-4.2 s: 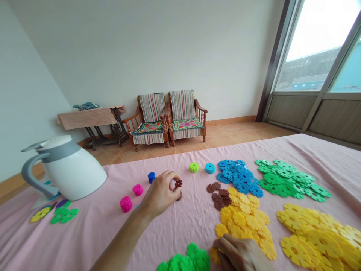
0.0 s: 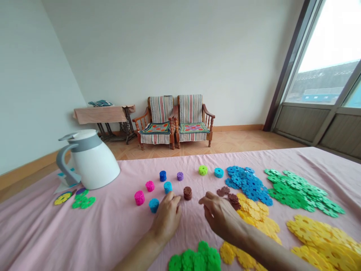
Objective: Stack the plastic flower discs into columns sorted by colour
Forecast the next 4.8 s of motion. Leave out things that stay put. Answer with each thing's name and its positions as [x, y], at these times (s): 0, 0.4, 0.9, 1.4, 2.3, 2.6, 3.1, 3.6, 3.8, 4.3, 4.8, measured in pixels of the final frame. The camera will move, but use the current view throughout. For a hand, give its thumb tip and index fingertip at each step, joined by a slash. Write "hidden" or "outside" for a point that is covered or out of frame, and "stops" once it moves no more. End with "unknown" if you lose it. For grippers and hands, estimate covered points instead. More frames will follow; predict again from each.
brown flower disc: hidden hidden hidden hidden [233, 198] [234, 198] [230, 197] [191, 188] [187, 189] stops
left hand: [176, 207]/[184, 205] [176, 204]/[184, 206] [177, 204]/[185, 205] [176, 210]/[184, 206] [166, 228]/[177, 221] [166, 229]/[177, 220] [166, 230]/[178, 221] [165, 233]/[178, 224] [166, 233]/[177, 228] [166, 232]/[178, 224] [166, 231]/[179, 222]
right hand: [210, 209]/[202, 212] [200, 198]/[197, 205] [199, 200]/[196, 203] [218, 194]/[212, 197] [234, 200]/[230, 196] [236, 200]/[231, 194] [230, 200]/[225, 193] [194, 192]/[189, 183] [190, 192]/[185, 183] [227, 182]/[225, 182] [232, 192]/[224, 192]

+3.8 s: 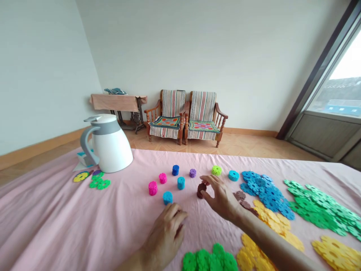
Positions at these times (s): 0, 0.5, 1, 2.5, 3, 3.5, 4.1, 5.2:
brown flower disc: hidden [241, 195] [241, 195] [202, 186] stops
right hand: [205, 190]/[200, 180] [244, 186]/[241, 186] [248, 198]/[240, 196] [235, 184]/[230, 181] [243, 196]/[237, 197] [238, 192]/[243, 196] [232, 210]/[230, 209] [232, 212]/[223, 207]

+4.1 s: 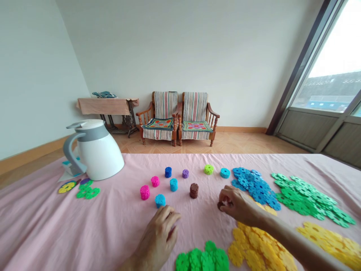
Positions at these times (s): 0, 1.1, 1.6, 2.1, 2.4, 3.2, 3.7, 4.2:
brown flower disc: hidden hidden [227, 207] [223, 206] [219, 205] [210, 190] [194, 187] [194, 186]
right hand: [223, 207]/[222, 206] [223, 209]/[215, 205] [235, 207]/[228, 206] [233, 210]/[220, 202] [227, 208]/[219, 206] [212, 196]/[209, 194] [197, 189]/[195, 185] [224, 197]/[217, 191]

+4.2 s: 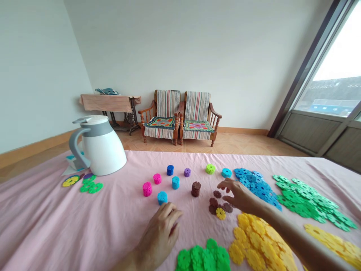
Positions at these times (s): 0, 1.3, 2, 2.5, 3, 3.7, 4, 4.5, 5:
brown flower disc: [213, 202] [213, 202] [213, 202] [213, 202] [211, 201] [208, 200] [197, 182] stops
brown flower disc: [217, 194] [218, 195] [227, 202] [234, 201] stops
left hand: [174, 225]/[186, 220] [174, 225]/[187, 219] [174, 225]/[187, 220] [204, 227]/[215, 225] [214, 205]/[217, 206] [206, 204]/[211, 203] [195, 185]/[200, 183] [206, 202]/[210, 199] [215, 221]/[216, 219]
right hand: [225, 196]/[218, 190] [220, 197]/[216, 197] [228, 203]/[225, 208] [238, 233]/[233, 243] [251, 234]/[243, 243] [250, 232]/[243, 243] [250, 233]/[241, 240] [250, 233]/[242, 241] [250, 233]/[244, 242]

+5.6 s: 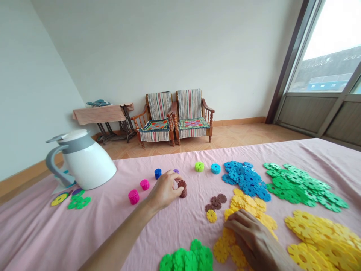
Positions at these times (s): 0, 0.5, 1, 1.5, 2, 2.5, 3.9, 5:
brown flower disc: [209, 208] [209, 208] [210, 209] [182, 182] [182, 183] [182, 184] hidden hidden
brown flower disc: [214, 201] [214, 201] [214, 201] [214, 201] [214, 201] [217, 199] [182, 183] [182, 184]
left hand: [178, 188]/[184, 184] [199, 210]/[208, 205] [210, 217]/[216, 213] [180, 187]/[186, 184] [184, 185]/[189, 183] [219, 207]/[221, 199] [182, 183]/[187, 178] [174, 195]/[179, 198]
right hand: [235, 231]/[229, 240] [234, 230]/[229, 241] [234, 229]/[230, 241] [234, 230]/[229, 240] [234, 229]/[228, 239] [234, 229]/[230, 240] [233, 229]/[230, 240] [192, 190]/[192, 191]

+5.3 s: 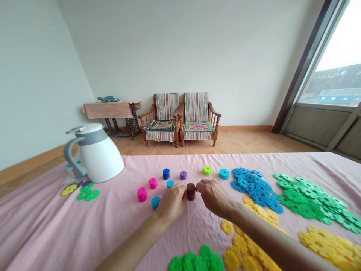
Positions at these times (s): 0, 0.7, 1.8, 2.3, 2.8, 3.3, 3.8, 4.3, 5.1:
brown flower disc: [229, 211] [229, 211] [190, 184] [190, 185] [190, 185] hidden hidden hidden hidden
brown flower disc: [233, 204] [233, 204] [233, 204] [233, 204] [233, 205] [192, 182] [191, 185] stops
pile of bright green flower discs: [198, 261] [198, 261] [198, 261] [198, 261] [198, 261] [198, 261] [198, 261] [198, 261] outside
left hand: [182, 195]/[189, 199] [214, 217]/[217, 216] [187, 189]/[193, 186] [217, 202]/[222, 201] [235, 211]/[235, 208] [192, 187]/[196, 183] [188, 186]/[192, 180] [160, 252]/[166, 258] outside/[179, 265]
right hand: [200, 193]/[200, 196] [246, 213]/[238, 215] [254, 217]/[245, 216] [256, 216]/[247, 215] [258, 216]/[247, 215] [257, 217]/[247, 215] [257, 217]/[247, 216] [249, 224]/[240, 222] outside

